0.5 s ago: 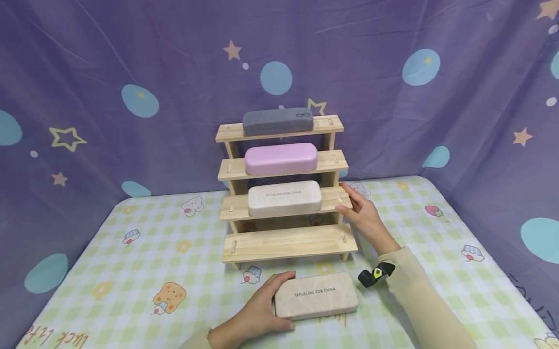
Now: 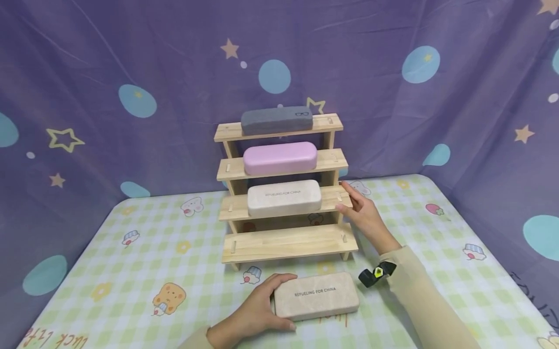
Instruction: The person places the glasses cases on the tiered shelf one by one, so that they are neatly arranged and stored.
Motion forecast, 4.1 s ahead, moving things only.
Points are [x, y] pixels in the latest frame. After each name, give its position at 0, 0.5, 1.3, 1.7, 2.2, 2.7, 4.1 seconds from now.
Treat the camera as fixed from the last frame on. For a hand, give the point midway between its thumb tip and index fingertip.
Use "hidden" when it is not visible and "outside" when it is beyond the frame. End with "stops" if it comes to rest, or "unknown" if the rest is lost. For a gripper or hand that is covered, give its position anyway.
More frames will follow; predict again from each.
beige glasses case with printed text: [316, 296] [316, 297] [315, 294] [306, 280] [294, 261] [290, 249] [288, 239]
left hand: [291, 299] [291, 299] [288, 294] [279, 281] [267, 263] [264, 251] [263, 240]

